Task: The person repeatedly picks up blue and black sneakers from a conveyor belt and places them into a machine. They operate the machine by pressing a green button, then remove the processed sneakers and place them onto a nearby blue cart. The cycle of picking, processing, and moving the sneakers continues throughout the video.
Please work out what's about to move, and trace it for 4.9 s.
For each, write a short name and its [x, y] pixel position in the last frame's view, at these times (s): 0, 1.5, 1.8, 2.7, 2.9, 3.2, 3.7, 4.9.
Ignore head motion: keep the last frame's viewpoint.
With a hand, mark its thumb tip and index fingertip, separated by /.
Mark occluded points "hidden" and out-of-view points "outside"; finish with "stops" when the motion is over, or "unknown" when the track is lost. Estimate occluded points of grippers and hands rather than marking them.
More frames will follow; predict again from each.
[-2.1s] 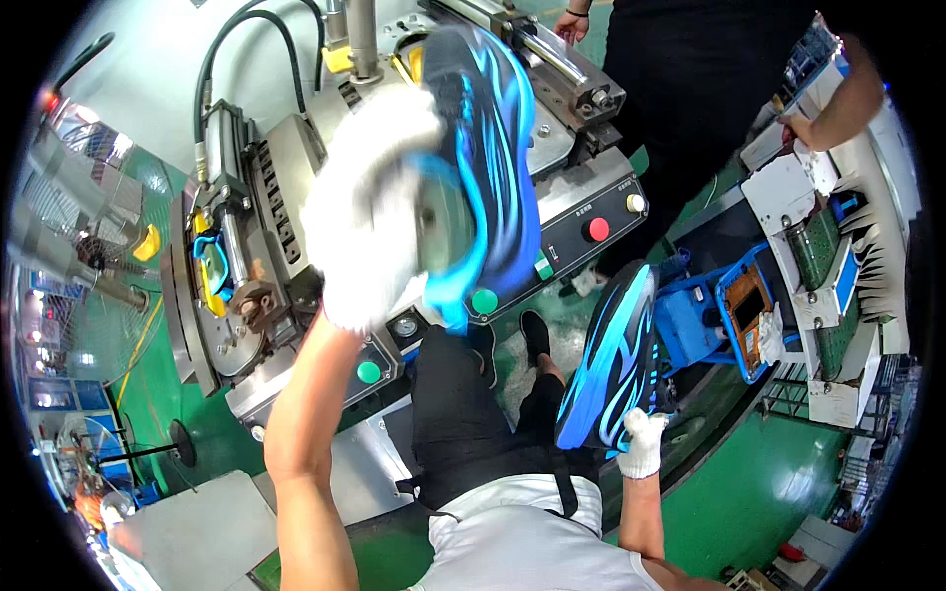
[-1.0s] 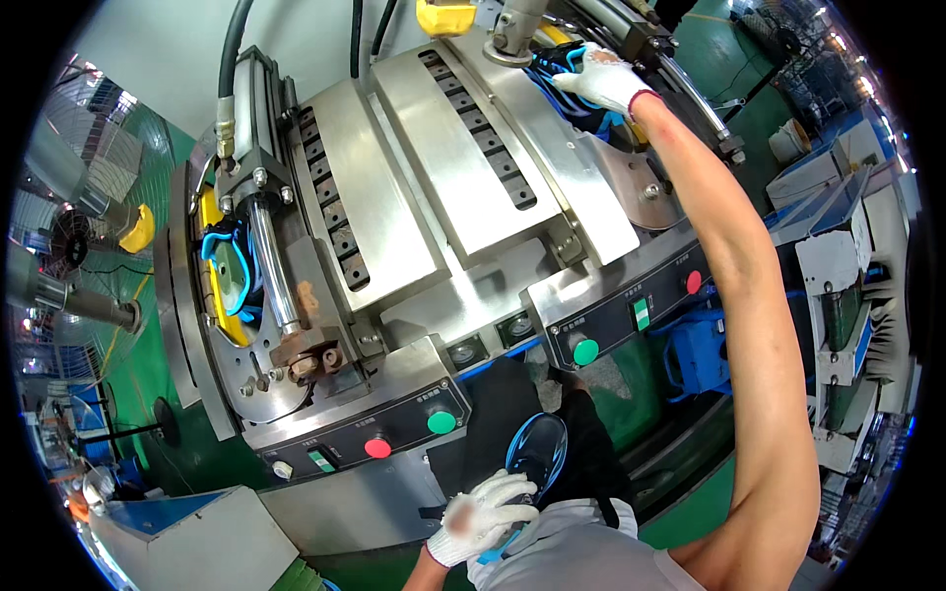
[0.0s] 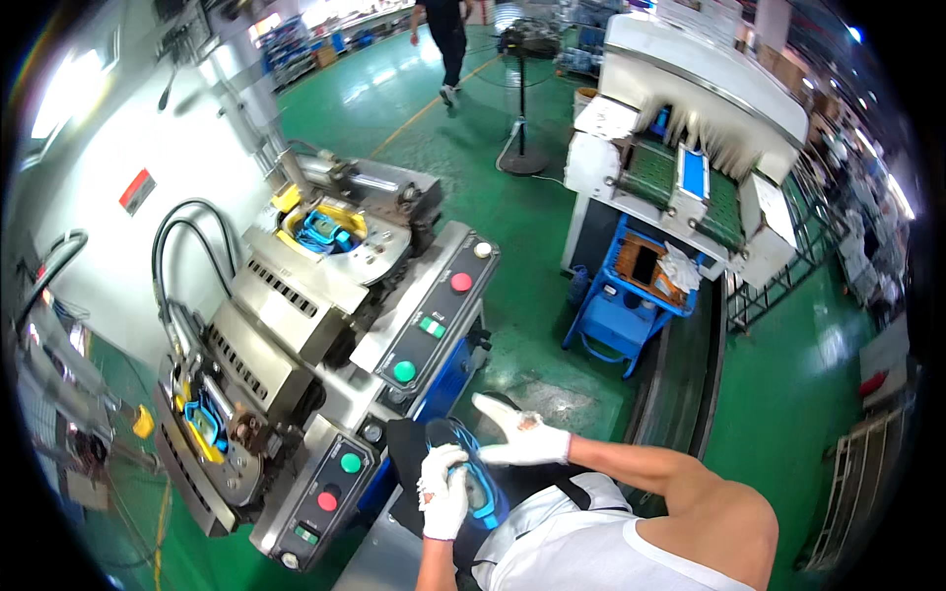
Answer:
blue and black sneaker: [467, 473] hidden hidden hidden hidden [723, 170] stops
blue and black sneaker: [205, 423] [205, 423] [205, 423] [205, 423] [205, 423] [205, 423] [229, 419] outside
blue and black sneaker: hidden outside outside outside outside [392, 576] [427, 458] [221, 451]
left hand: [465, 472]/[465, 458] [459, 516]/[451, 511] [447, 586]/[442, 585] outside outside [411, 589]/[382, 566] [218, 405]/[190, 408] outside
right hand: [481, 457]/[478, 399] [685, 247]/[696, 245] [492, 399]/[482, 378] [433, 492]/[407, 484] [431, 517]/[409, 504] [408, 528]/[411, 544] [444, 441]/[422, 448] [231, 431]/[228, 429]

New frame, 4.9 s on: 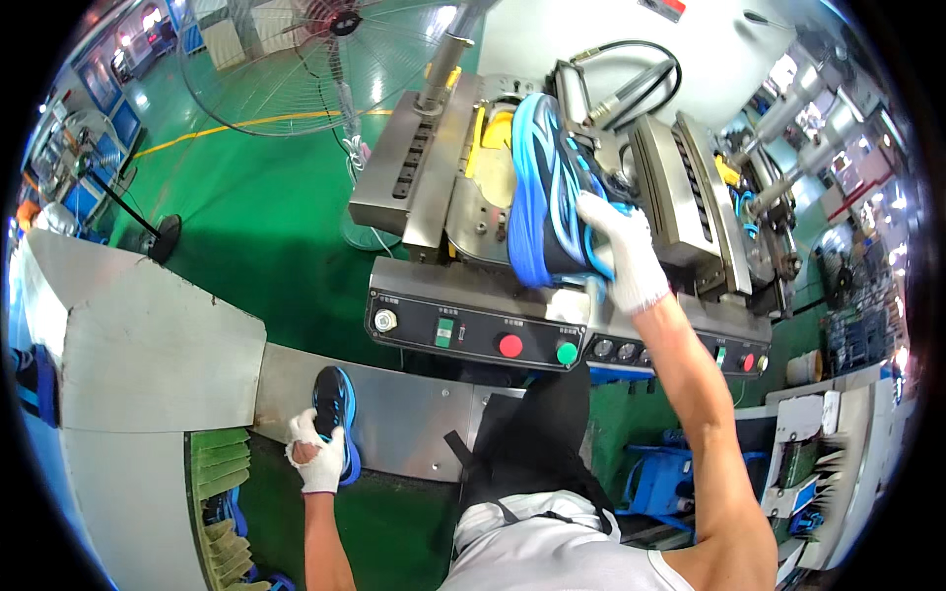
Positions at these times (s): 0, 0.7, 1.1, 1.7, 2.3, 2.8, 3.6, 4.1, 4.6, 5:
blue and black sneaker: [336, 421] [337, 418] [342, 406] [351, 416] [659, 457] [796, 476] hidden hidden hidden hidden
blue and black sneaker: [554, 192] [515, 166] [513, 157] [541, 135] stops
blue and black sneaker: hidden hidden hidden hidden hidden hidden hidden outside outside [304, 575]
left hand: [336, 432]/[315, 415] [349, 446]/[331, 427] [364, 423]/[339, 406] [354, 421]/[347, 405] [663, 463]/[677, 449] [636, 483]/[667, 471] [563, 444]/[567, 430] [313, 542]/[310, 544] outside [288, 586]/[289, 588]
right hand: [585, 201]/[571, 191] [513, 153]/[524, 148] [508, 158]/[530, 140] [536, 383]/[551, 328] [594, 507]/[657, 463] [785, 480]/[786, 482] [765, 462]/[767, 463] [500, 459]/[489, 421] [505, 438]/[488, 406] [573, 418]/[567, 388]

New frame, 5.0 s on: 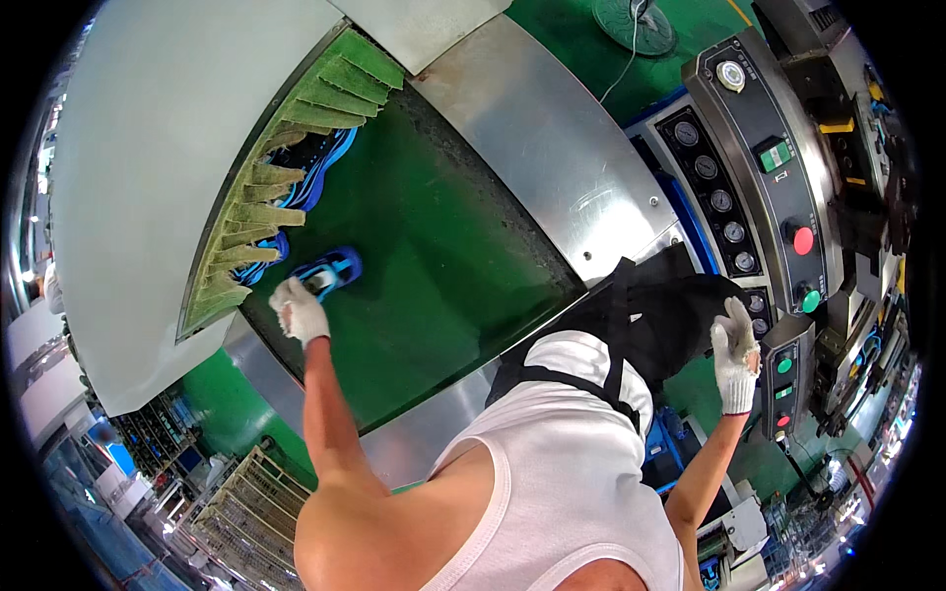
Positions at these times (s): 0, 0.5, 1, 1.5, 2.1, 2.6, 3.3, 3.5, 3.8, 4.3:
blue and black sneaker: [883, 358] [883, 358] [883, 358] [863, 329] [879, 389] [741, 375] [733, 337] [730, 341] [726, 361] [730, 456]
blue and black sneaker: [322, 275] [487, 229] [758, 414] [706, 423] [709, 427] [861, 392] [860, 329] [872, 350] stops
left hand: [294, 279]/[290, 283] [465, 212]/[460, 204] [779, 413]/[803, 423] [876, 322]/[886, 300] unknown
right hand: [718, 327]/[732, 300] [621, 317]/[642, 274] [724, 397]/[735, 374] [684, 438]/[667, 444] [692, 446]/[672, 453] [855, 410]/[850, 409] [870, 320]/[863, 333] [854, 342]/[869, 348] [771, 317]/[806, 323] [668, 431]/[704, 437]

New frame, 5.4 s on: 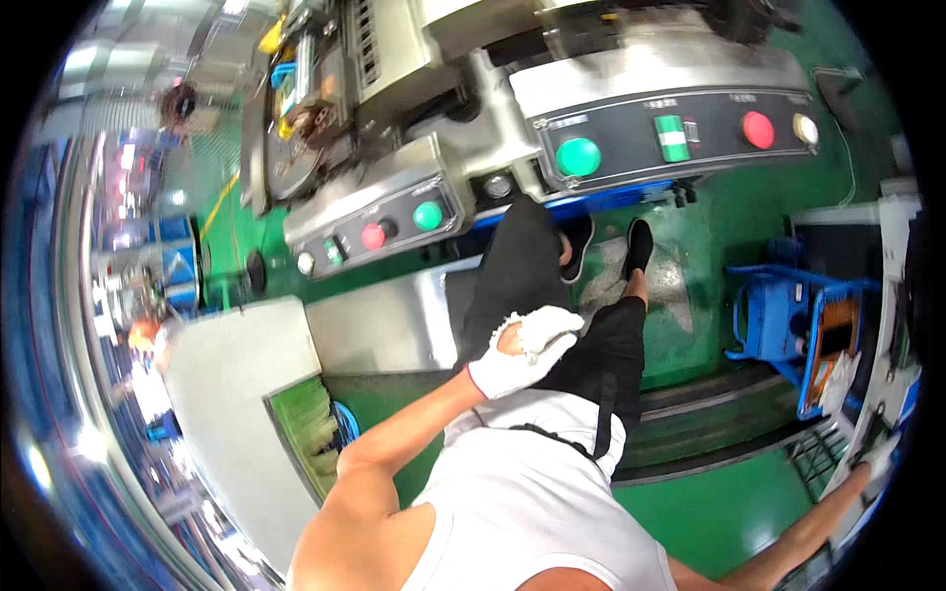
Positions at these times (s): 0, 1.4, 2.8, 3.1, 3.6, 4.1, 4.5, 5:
blue and black sneaker: [288, 81] [288, 81] [296, 81] [282, 249] [356, 336] [354, 332] [374, 338] [397, 325]
blue and black sneaker: [344, 424] [352, 405] [527, 268] [396, 220] [287, 88] [354, 60] [278, 85] [278, 85]
left hand: [567, 340]/[574, 326] [398, 395]/[388, 393] [266, 78]/[242, 74] [256, 280]/[231, 270] [371, 353]/[349, 347] [374, 354]/[354, 348] [380, 347]/[356, 335] [365, 311]/[363, 310]

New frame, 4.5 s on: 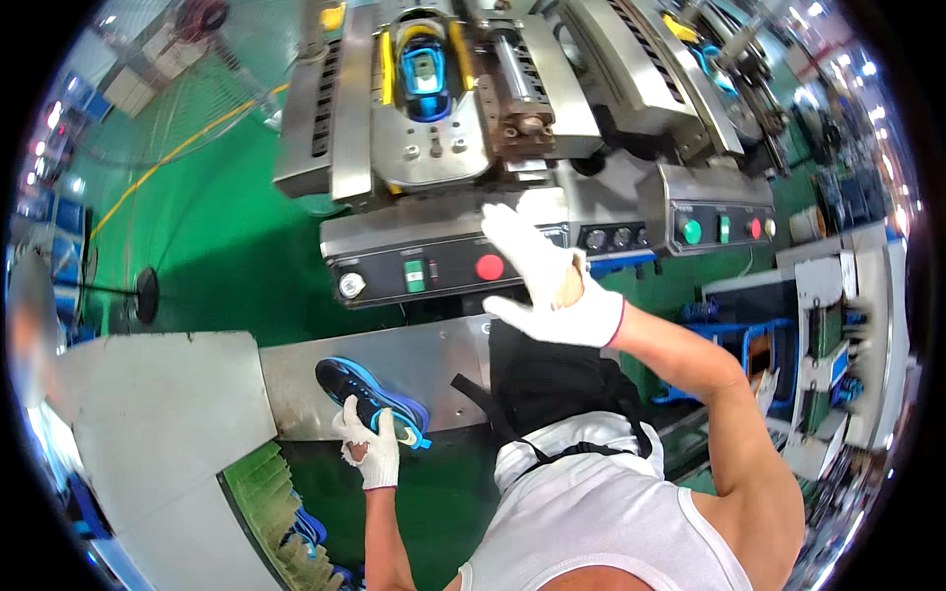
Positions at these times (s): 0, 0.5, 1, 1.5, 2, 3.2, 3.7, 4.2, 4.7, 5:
blue and black sneaker: [372, 400] [458, 383] [807, 363] [836, 330] hidden [848, 321] stops
blue and black sneaker: [715, 66] [715, 66] [715, 66] [715, 66] [715, 66] [715, 66] [715, 66] [715, 66] [715, 66] [679, 98]
blue and black sneaker: hidden hidden hidden hidden hidden [383, 565] [382, 460] [605, 315] [677, 350] [667, 349]
left hand: [383, 412]/[348, 397] [427, 362]/[419, 361] [779, 419]/[807, 392] [650, 394]/[664, 372] [503, 384]/[489, 373] [361, 576]/[363, 578] [365, 488]/[357, 488] [656, 359]/[667, 331] [689, 84]/[669, 50] [676, 59]/[671, 51]
right hand: [493, 294]/[488, 217] [555, 405]/[553, 326] [742, 398]/[748, 380] [825, 314]/[825, 334] [765, 317]/[772, 319] [602, 314]/[600, 274] [489, 420]/[468, 372] [621, 359]/[623, 333] [686, 378]/[679, 375] [679, 376]/[666, 379]

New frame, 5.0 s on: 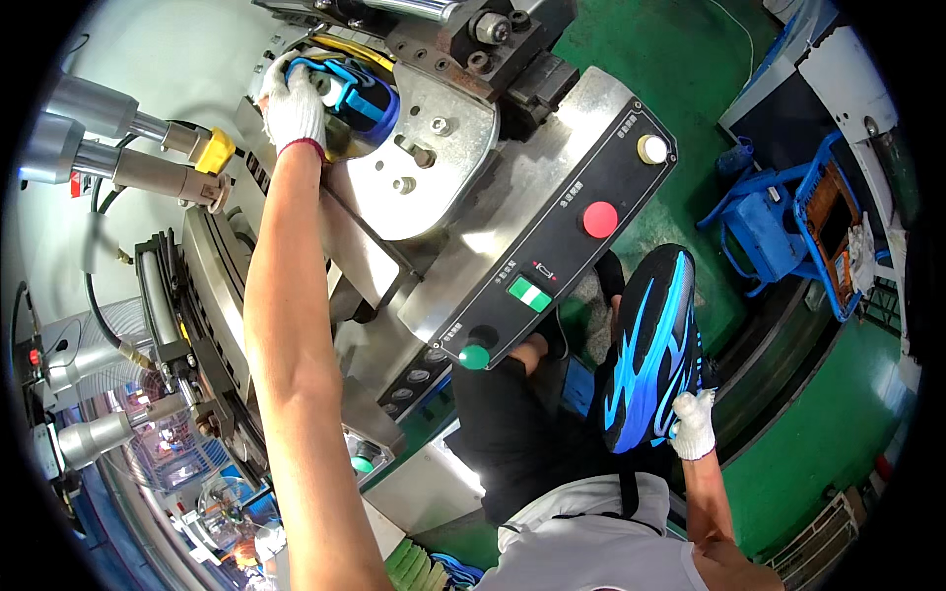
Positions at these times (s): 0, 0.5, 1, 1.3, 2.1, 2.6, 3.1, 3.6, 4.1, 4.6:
blue and black sneaker: [347, 96] [218, 454] [481, 466] [482, 455] [479, 475] [646, 489] hidden hidden hidden hidden
blue and black sneaker: [653, 352] [659, 331] [315, 83] [382, 69] [273, 134] [273, 134] [273, 134] hidden hidden hidden
left hand: [297, 63]/[292, 55] [183, 368]/[157, 349] [485, 499]/[491, 489] [483, 501]/[486, 486] [480, 480]/[487, 472] [641, 510]/[665, 519] [658, 492]/[683, 470] [480, 493]/[474, 480] [444, 569]/[445, 574] [484, 549]/[477, 556]
right hand: [674, 394]/[678, 377] [683, 373]/[700, 353] [278, 86]/[340, 31] [339, 97]/[365, 48] [452, 363]/[423, 307] [601, 516]/[673, 472] unknown

